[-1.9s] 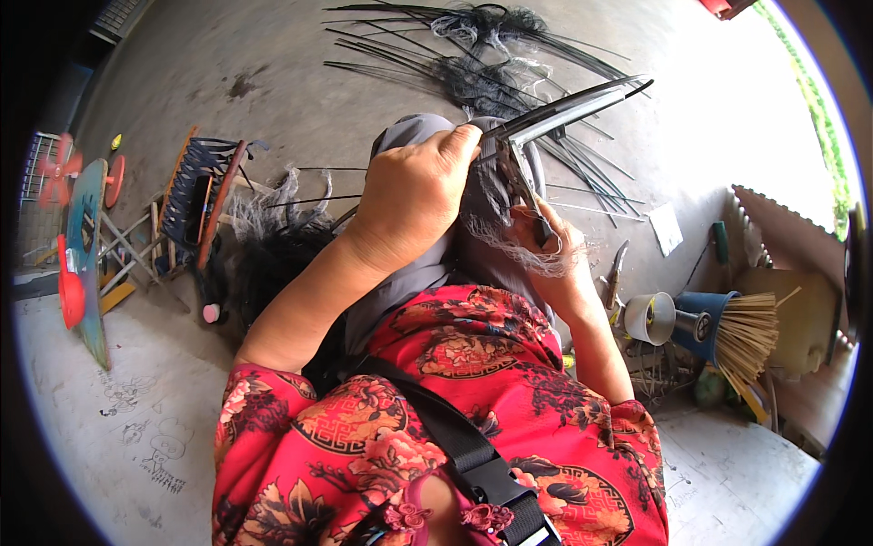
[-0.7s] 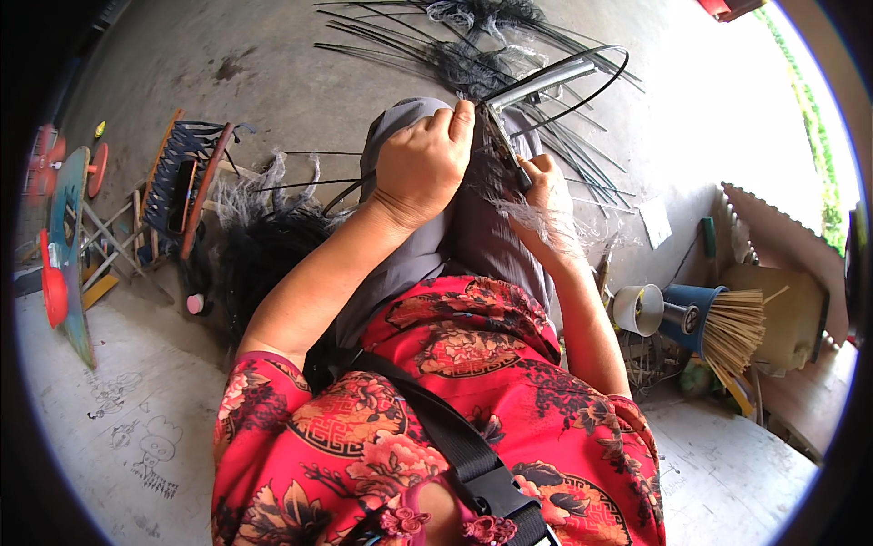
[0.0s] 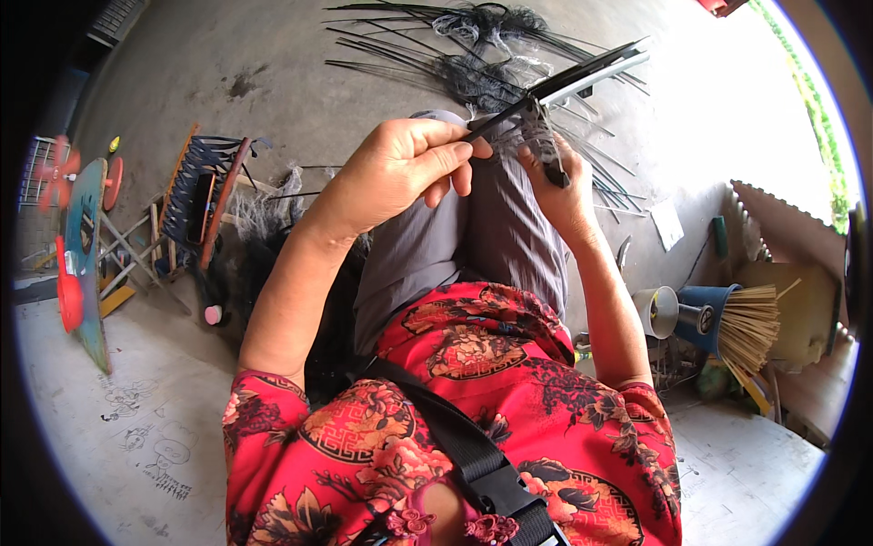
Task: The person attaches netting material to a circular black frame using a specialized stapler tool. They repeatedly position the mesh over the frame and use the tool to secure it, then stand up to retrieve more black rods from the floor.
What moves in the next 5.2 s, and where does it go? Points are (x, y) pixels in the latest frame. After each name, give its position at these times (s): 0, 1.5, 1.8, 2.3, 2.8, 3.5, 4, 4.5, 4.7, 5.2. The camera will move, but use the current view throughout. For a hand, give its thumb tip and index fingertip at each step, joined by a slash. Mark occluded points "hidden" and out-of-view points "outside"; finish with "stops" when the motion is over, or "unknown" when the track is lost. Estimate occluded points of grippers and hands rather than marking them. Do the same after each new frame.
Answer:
metal stapler pliers: (543, 112) (616, 185) (539, 124) (565, 161) (540, 143) (505, 130) (489, 132) (489, 197) (449, 272) (486, 281)
flexible black rod with netting: (498, 117) (513, 47) (534, 99) (523, 79) (536, 119) (499, 108) (485, 108) (465, 79) (468, 66) (570, 110)
left hand: (457, 147)/(473, 152) (446, 83)/(442, 67) (484, 122)/(483, 103) (479, 104)/(473, 88) (487, 147)/(491, 124) (457, 137)/(459, 119) (443, 135)/(443, 117) (390, 56)/(388, 46) (374, 46)/(374, 33) (117, 41)/outside
right hand: (507, 154)/(519, 148) (536, 207)/(528, 182) (514, 184)/(516, 176) (531, 215)/(537, 191) (514, 200)/(521, 178) (492, 178)/(505, 166) (474, 166)/(493, 174) (508, 251)/(520, 243) (472, 314)/(485, 286) (541, 156)/(545, 134)

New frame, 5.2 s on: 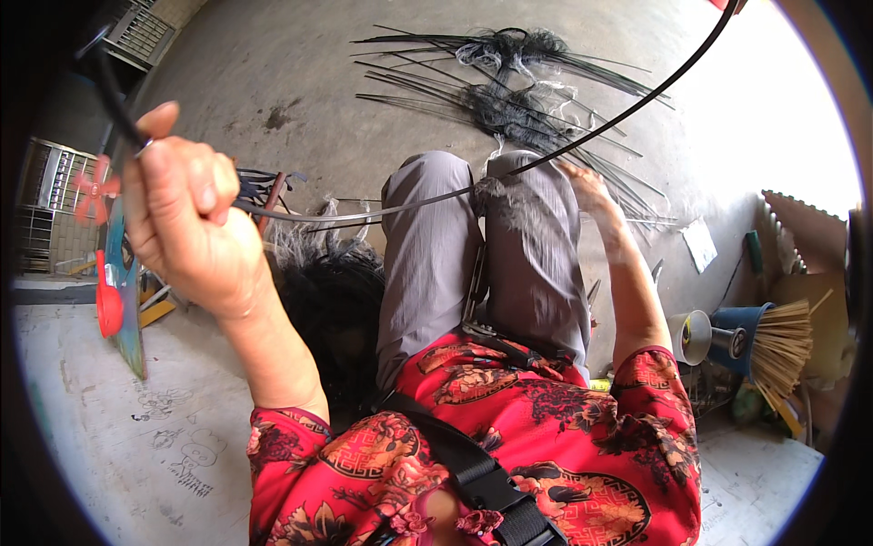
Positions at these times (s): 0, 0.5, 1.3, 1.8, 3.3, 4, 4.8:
flexible black rod with netting: (450, 194) (398, 169) (378, 177) stops
flexible black rod with netting: hidden (526, 157) (451, 193) (446, 230) (467, 199) (478, 203) (444, 169)
left hand: (142, 153)/(168, 107) (127, 132)/(144, 97) (304, 154)/(322, 136) (280, 204)/(292, 197) (427, 149)/(464, 145) (475, 146)/(480, 170) (411, 176)/(416, 189)
right hand: (556, 187)/(559, 164) (544, 180)/(546, 173) (529, 234)/(524, 223) (670, 214)/(664, 207) (538, 144)/(504, 120) (530, 146)/(493, 126) (500, 316)/(509, 310)

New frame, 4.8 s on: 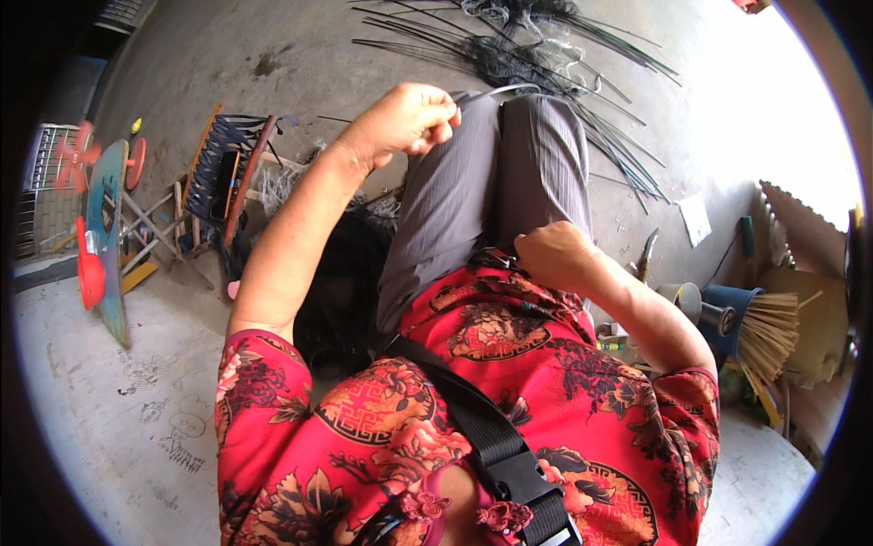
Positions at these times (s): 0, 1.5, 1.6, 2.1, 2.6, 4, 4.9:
metal stapler pliers: (491, 254) (615, 184) (610, 142) (578, 159) (558, 139) (530, 124) (522, 90)
flexible black rod with netting: (477, 98) (391, 41) (484, 17) (542, 83) (562, 105) (496, 79) (489, 10)
left hand: (438, 102)/(442, 117) (334, 58)/(370, 56) (426, 51)/(470, 57) (482, 112)/(497, 128) (517, 139)/(525, 127) (496, 134)/(493, 120) (450, 38)/(450, 40)
right hand: (517, 265)/(526, 258) (569, 188)/(563, 193) (570, 181)/(563, 188) (548, 205)/(538, 204) (544, 197)/(542, 193) (523, 173)/(539, 169) (511, 146)/(514, 150)

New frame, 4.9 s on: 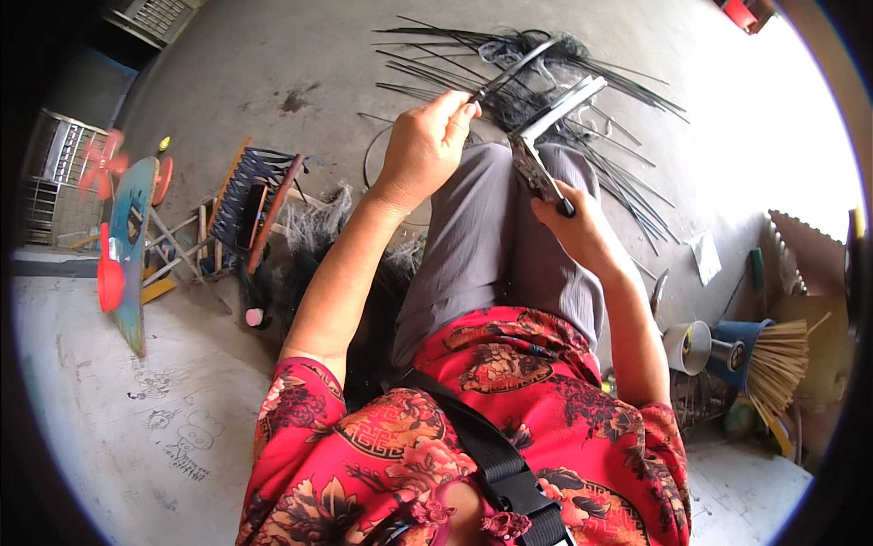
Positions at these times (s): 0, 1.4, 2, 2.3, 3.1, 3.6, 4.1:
metal stapler pliers: (528, 150) (623, 163) (605, 225) (597, 262) (552, 154) (543, 156) (534, 158)
flexible black rod with netting: (498, 82) (558, 213) (498, 119) (499, 126) (517, 133) (479, 117) (469, 102)
left hand: (466, 108)/(466, 109) (528, 227)/(531, 245) (466, 142)/(481, 150) (464, 148)/(475, 157) (498, 159)/(493, 143) (492, 165)/(487, 146) (441, 120)/(437, 109)
right hand: (518, 201)/(521, 204) (597, 192)/(590, 184) (563, 242)/(561, 252) (557, 266)/(558, 275) (528, 197)/(544, 213) (517, 196)/(532, 205) (524, 211)/(544, 225)

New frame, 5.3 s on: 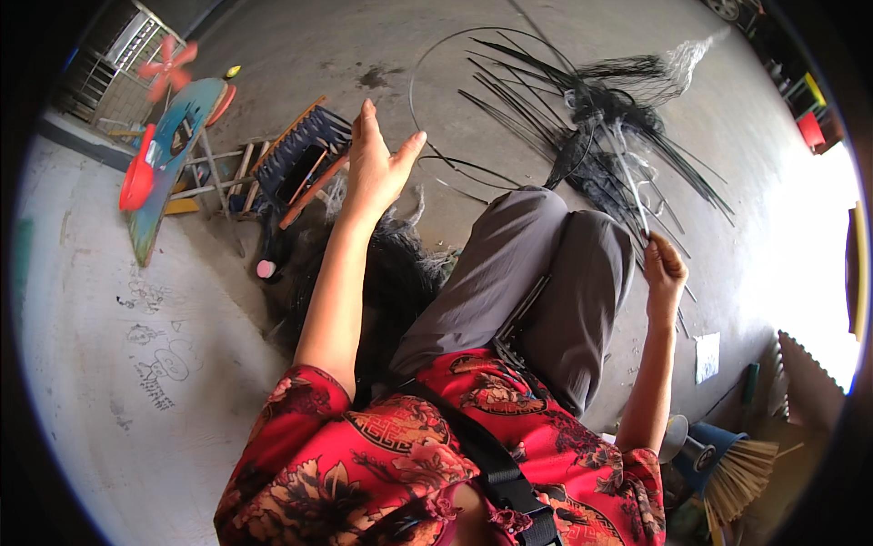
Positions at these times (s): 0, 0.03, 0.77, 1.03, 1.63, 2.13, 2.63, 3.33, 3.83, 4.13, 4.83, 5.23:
metal stapler pliers: (505, 339) (505, 339) (505, 339) (505, 339) (505, 339) (505, 339) (505, 339) (517, 341) (678, 277) (616, 263) (620, 303) (637, 318)
flexible black rod with netting: (488, 106) (527, 224) stops
flexible black rod with netting: (625, 171) (608, 172) (531, 280) (548, 275) (595, 270) (599, 273) (579, 274) (563, 268) (601, 215) (637, 231) (647, 246) (652, 237)
left hand: (400, 131)/(362, 102) (408, 130)/(379, 103) (389, 187)/(403, 185) (347, 129)/(359, 121) (586, 236)/(589, 229) (590, 236)/(602, 229) (591, 209)/(582, 219) (507, 184)/(515, 197) (571, 221)/(576, 223) (610, 246)/(609, 239) (624, 256)/(625, 249) (622, 255)/(625, 240)
right hand: (635, 245)/(633, 234) (627, 253)/(626, 242) (728, 340)/(726, 330) (758, 324)/(773, 311) (648, 262)/(647, 239) (652, 253)/(648, 232) (616, 274)/(618, 241) (549, 379)/(565, 377) (629, 303)/(627, 290) (593, 316)/(590, 294) (596, 330)/(584, 327) (597, 329)/(612, 300)

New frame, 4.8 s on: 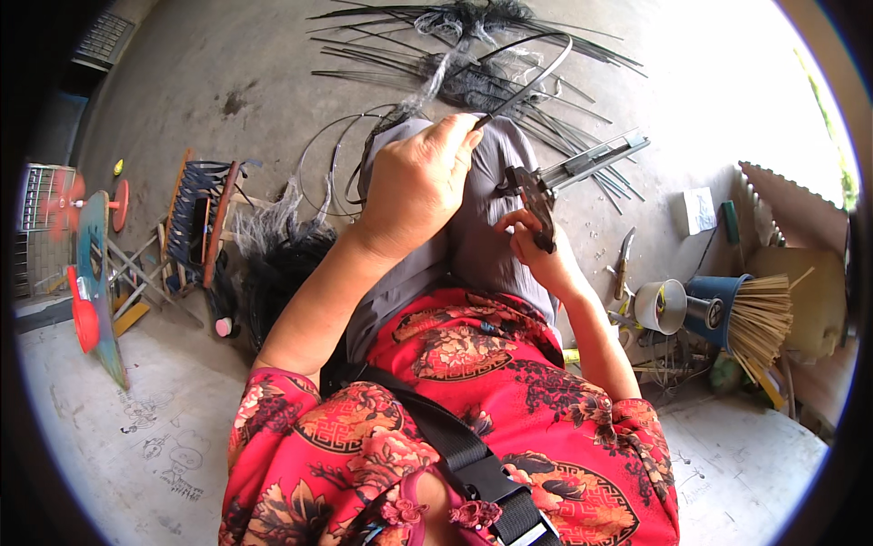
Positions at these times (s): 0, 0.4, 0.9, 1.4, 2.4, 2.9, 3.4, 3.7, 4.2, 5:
metal stapler pliers: (540, 188) (569, 201) (529, 181) (488, 207) (532, 268) (544, 328) (519, 259) (522, 229) (509, 166) outside
flexible black rod with netting: (484, 106) (477, 92) (460, 98) (466, 126) (462, 102) (491, 101) (518, 141) (494, 116) (395, 142) (239, 98)
left hand: (458, 131)/(458, 123) (450, 131)/(442, 113) (435, 133)/(432, 118) (450, 153)/(445, 146) (425, 136)/(429, 140) (444, 136)/(448, 141) (486, 201)/(486, 209) (448, 194)/(457, 202) (388, 185)/(388, 182) unknown
right hand: (507, 228)/(492, 231) (513, 226)/(517, 190) (497, 223)/(489, 223) (468, 241)/(455, 225) (497, 315)/(492, 291) (521, 343)/(517, 321) (491, 282)/(486, 272) (447, 276)/(448, 275) (474, 240)/(463, 214) (539, 10)/outside

